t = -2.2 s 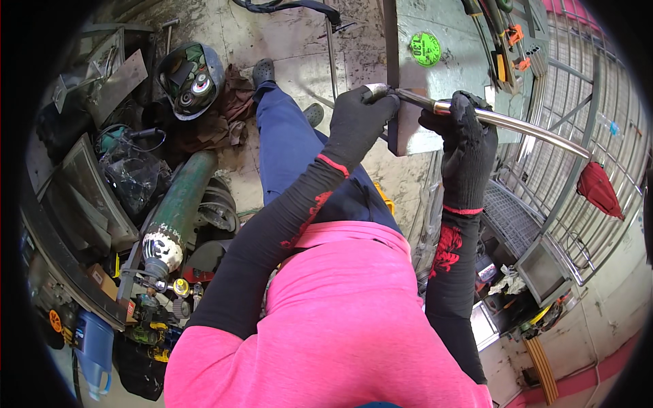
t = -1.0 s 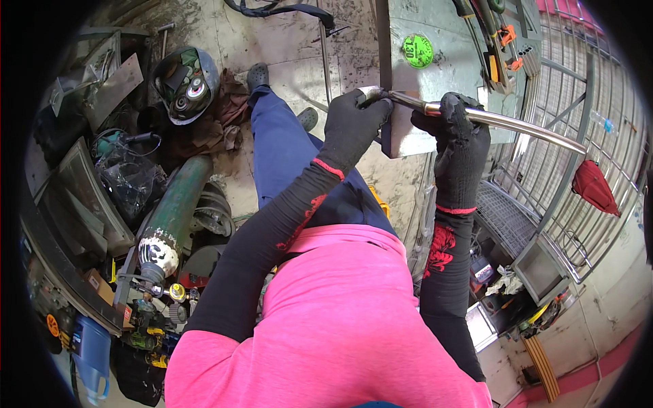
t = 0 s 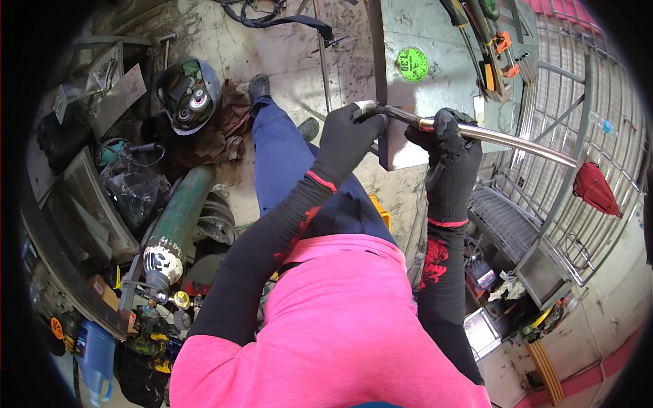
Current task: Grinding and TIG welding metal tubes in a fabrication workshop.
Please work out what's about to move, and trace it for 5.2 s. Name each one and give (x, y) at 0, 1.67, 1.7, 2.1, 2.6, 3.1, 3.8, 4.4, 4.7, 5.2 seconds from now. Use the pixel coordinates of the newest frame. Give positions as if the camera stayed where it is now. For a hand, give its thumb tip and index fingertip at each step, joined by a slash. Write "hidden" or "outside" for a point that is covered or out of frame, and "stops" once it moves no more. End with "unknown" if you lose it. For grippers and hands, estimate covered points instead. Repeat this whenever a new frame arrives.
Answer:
bent stainless steel tube assembly: (473, 133) (475, 140) (475, 141) (475, 159) (475, 202) (474, 148) (476, 124) (475, 126) stops
TIG welding torch with pink nozzle: (317, 26) (317, 26) (317, 26) (317, 26) (323, 30) (325, 53) (289, 99) (314, 113) (311, 108) (319, 123)
left hand: (381, 120)/(379, 117) (261, 45)/(259, 43) (268, 58)/(263, 57) (335, 51)/(340, 41) (336, 38)/(334, 37) (329, 61)/(321, 64) (269, 130)/(271, 119) (291, 128)/(294, 107) (290, 127)/(295, 114) (298, 139)/(302, 124)
right hand: (448, 116)/(441, 111) (432, 126)/(436, 125) (431, 128)/(437, 127) (434, 147)/(447, 147) (442, 195)/(448, 200) (440, 135)/(440, 134) (446, 115)/(440, 106) stops

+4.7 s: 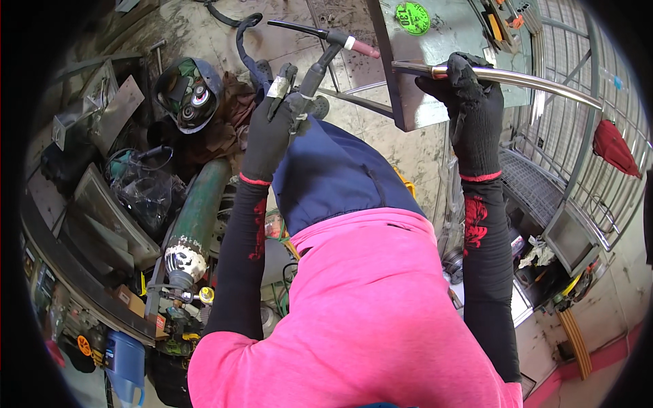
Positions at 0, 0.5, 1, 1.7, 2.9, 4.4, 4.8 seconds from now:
TIG welding torch with pink nozzle: (313, 79) (326, 90) (324, 89) (324, 84) stops
left hand: (294, 100)/(298, 88) (304, 111)/(307, 97) (299, 119)/(302, 103) (296, 107)/(301, 90) (300, 106)/(299, 85) (297, 109)/(300, 93) (301, 107)/(299, 88)

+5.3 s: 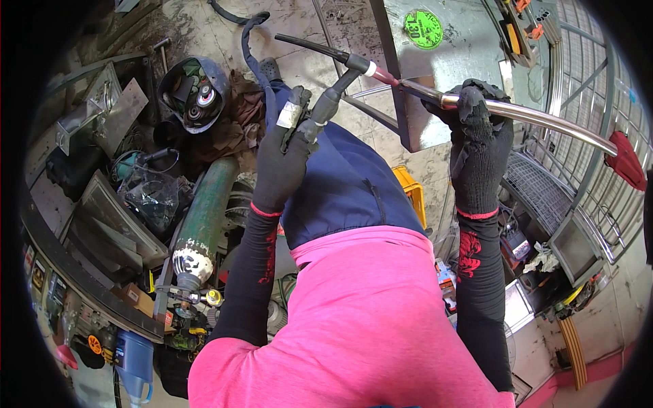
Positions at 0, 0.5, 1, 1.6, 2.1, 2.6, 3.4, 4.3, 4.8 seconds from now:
bent stainless steel tube assembly: (504, 109) (504, 109) (503, 110) (502, 110) (502, 110) (502, 109) (517, 163) (554, 186) (557, 176)
TIG welding torch with pink nozzle: (326, 103) (327, 102) (326, 103) (325, 103) (326, 102) (263, 93) (298, 36) (405, 43) (437, 61)
left hand: (305, 125)/(303, 101) (305, 124)/(302, 101) (305, 124)/(302, 100) (302, 129)/(305, 113) (301, 126)/(305, 117) (246, 117)/(282, 107) (321, 95)/(335, 57) (424, 116)/(420, 75) (433, 119)/(439, 106)
right hand: (470, 95)/(465, 88) (470, 95)/(464, 89) (470, 95)/(464, 88) (468, 97)/(465, 90) (471, 94)/(467, 85) (469, 94)/(467, 86) (557, 177)/(557, 167) (536, 232)/(535, 174) (559, 225)/(572, 165)

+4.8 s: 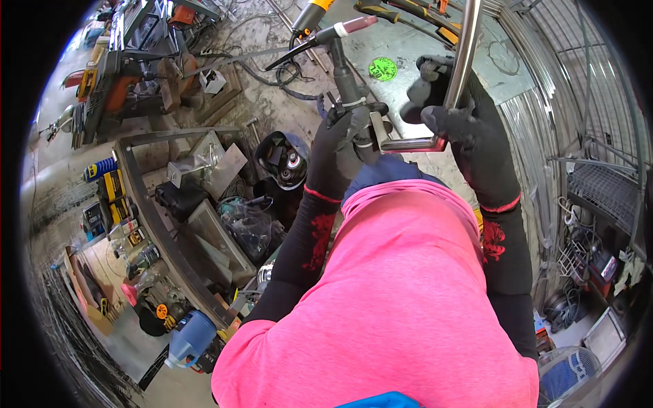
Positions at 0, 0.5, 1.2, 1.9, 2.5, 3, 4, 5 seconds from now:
bent stainless steel tube assembly: (456, 90) (472, 86) (469, 89) (469, 86) (285, 160) (281, 253) (394, 64) (405, 91)
TIG welding torch with pink nozzle: (346, 84) (358, 92) (355, 93) (354, 93) (343, 89) (333, 85) (339, 84) (347, 133)
left hand: (355, 108)/(372, 103) (362, 118)/(375, 107) (357, 118)/(370, 106) (355, 119)/(367, 108) (332, 124)/(354, 120) (345, 120)/(357, 116) (344, 105)/(346, 99) (331, 145)/(335, 132)
right hand: (437, 105)/(426, 71) (476, 88)/(458, 60) (467, 91)/(454, 68) (477, 92)/(457, 81) (367, 187)/(366, 158) (337, 233)/(301, 223) (388, 61)/(385, 49) (381, 29)/(386, 29)

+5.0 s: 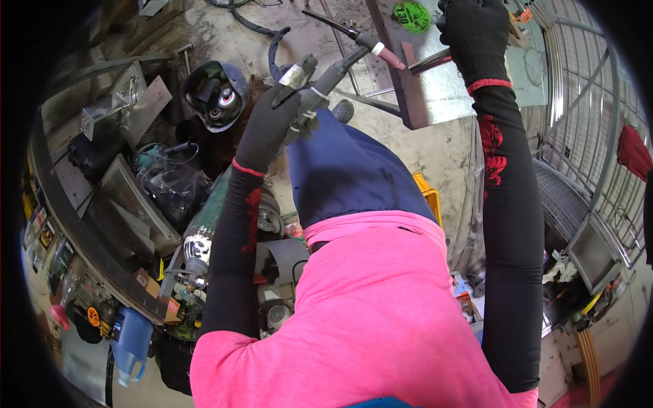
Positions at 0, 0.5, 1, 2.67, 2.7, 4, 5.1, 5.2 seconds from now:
bent stainless steel tube assembly: (441, 57) (438, 57) (438, 58) (441, 57) (440, 56) (587, 65) (502, 114) (496, 116)
TIG welding torch with pink nozzle: (330, 80) (332, 71) (333, 68) (334, 64) (333, 64) (254, 76) (312, 79) (306, 74)
left hand: (304, 93)/(310, 74) (303, 80)/(309, 78) (307, 79)/(312, 73) (302, 76)/(307, 76) (301, 76)/(306, 77) (238, 103)/(246, 81) (289, 102)/(301, 91) (283, 100)/(296, 89)
right hand: outside outside outside outside outside (590, 63)/(573, 35) (508, 132)/(508, 100) (504, 137)/(498, 111)

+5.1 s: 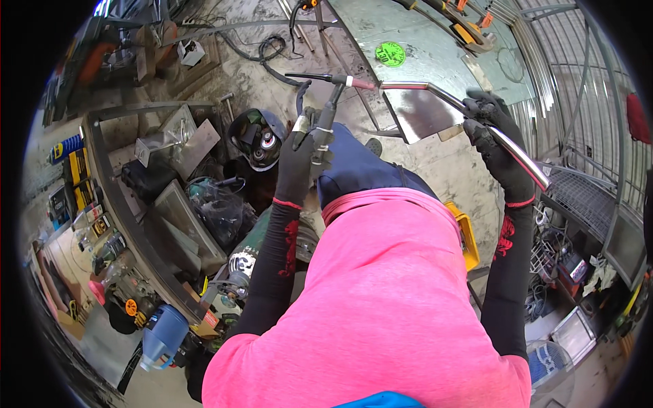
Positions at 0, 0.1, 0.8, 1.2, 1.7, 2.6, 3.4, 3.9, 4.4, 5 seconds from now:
bent stainless steel tube assembly: (464, 109) (466, 114) (472, 92) (445, 91) (442, 79) (435, 76) stops
TIG welding torch with pink nozzle: (326, 116) (322, 113) (314, 120) (325, 120) (340, 100) stops
left hand: (311, 134)/(320, 126) (308, 133)/(317, 125) (302, 139)/(310, 132) (312, 139)/(320, 133) (326, 119)/(334, 114) (326, 118)/(328, 114) (328, 120)/(333, 117) (329, 124)/(331, 116) (334, 126)/(333, 115) (329, 124)/(331, 121)
right hand: (472, 121)/(468, 96) (475, 128)/(470, 111) (489, 145)/(491, 118) (476, 140)/(475, 115) (482, 125)/(472, 100) (478, 126)/(468, 105) (480, 131)/(460, 101) (480, 133)/(458, 96) (478, 131)/(461, 100) (480, 132)/(458, 94)

